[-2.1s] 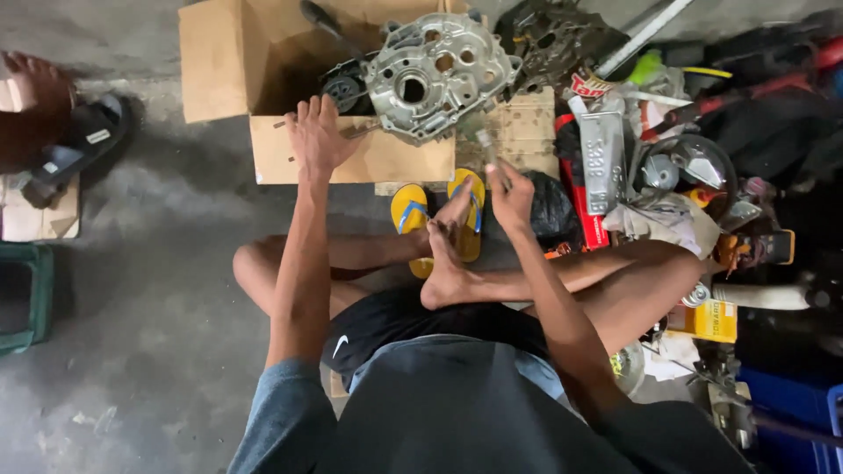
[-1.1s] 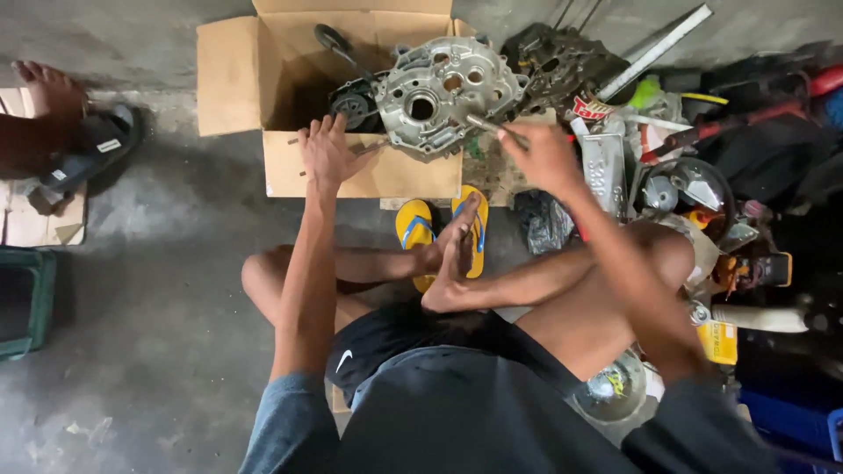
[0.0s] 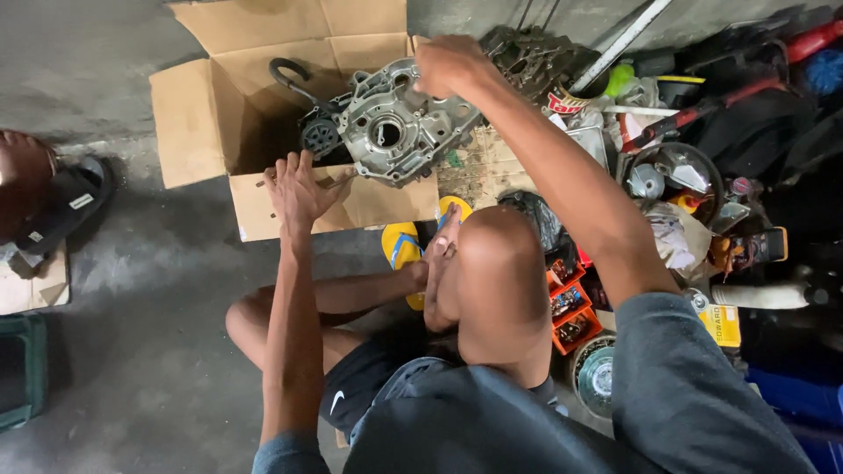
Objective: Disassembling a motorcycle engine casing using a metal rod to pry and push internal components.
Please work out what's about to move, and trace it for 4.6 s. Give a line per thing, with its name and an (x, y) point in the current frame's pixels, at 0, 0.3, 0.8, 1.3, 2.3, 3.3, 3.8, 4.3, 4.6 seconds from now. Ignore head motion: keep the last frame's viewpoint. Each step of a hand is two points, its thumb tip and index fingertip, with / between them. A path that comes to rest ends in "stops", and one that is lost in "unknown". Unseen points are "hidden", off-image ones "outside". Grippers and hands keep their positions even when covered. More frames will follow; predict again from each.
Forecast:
metal rod: (420, 87) (427, 85) (421, 90) (456, 64) (401, 114) (390, 110) (392, 111) stops
right hand: (431, 83)/(447, 83) (435, 89)/(430, 75) (426, 93)/(422, 83) (456, 55)/(461, 51) (394, 92)/(410, 107) (384, 96)/(396, 105) (385, 99)/(389, 99) (389, 107)/(391, 103) (385, 110)/(389, 108)

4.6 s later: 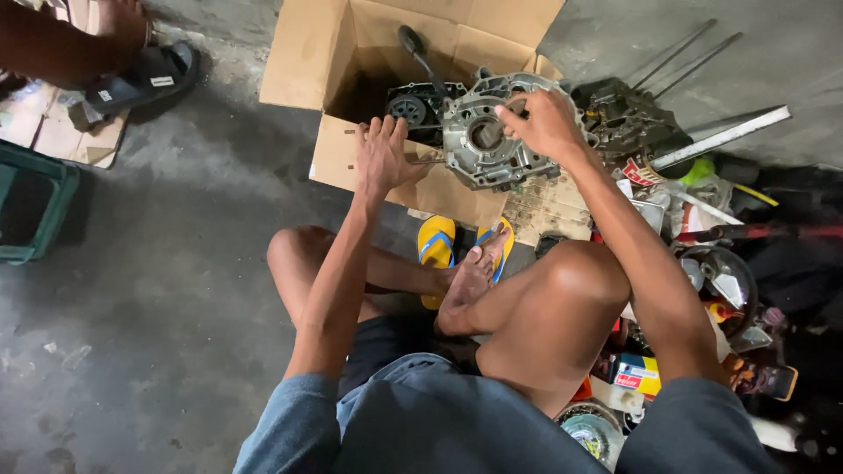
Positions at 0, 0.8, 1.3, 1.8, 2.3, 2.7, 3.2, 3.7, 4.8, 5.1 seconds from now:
right hand: (499, 111)/(501, 111) (495, 108)/(504, 124) (503, 102)/(507, 111) (497, 106)/(504, 105) (490, 117)/(497, 127) (492, 117)/(503, 135) (512, 96)/(516, 105) (502, 102)/(509, 114) (510, 93)/(516, 97) (505, 98)/(513, 100)

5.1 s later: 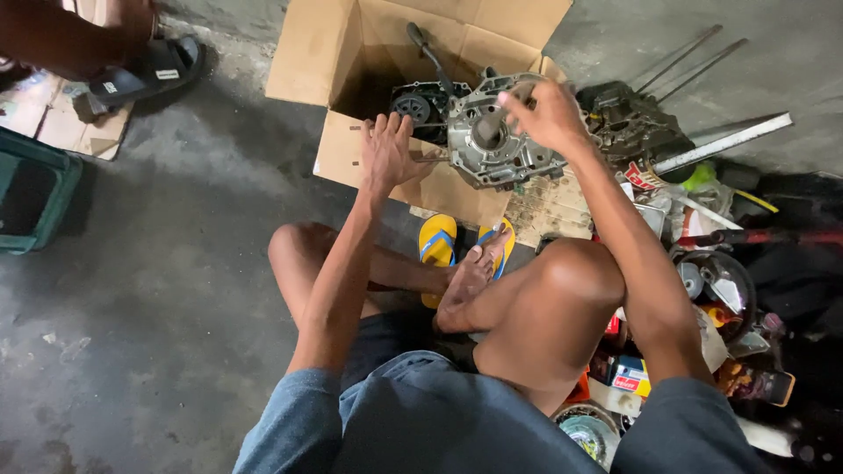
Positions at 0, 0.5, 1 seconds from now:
right hand: (509, 97)/(517, 100) (501, 103)/(505, 103) (496, 113)/(502, 125)

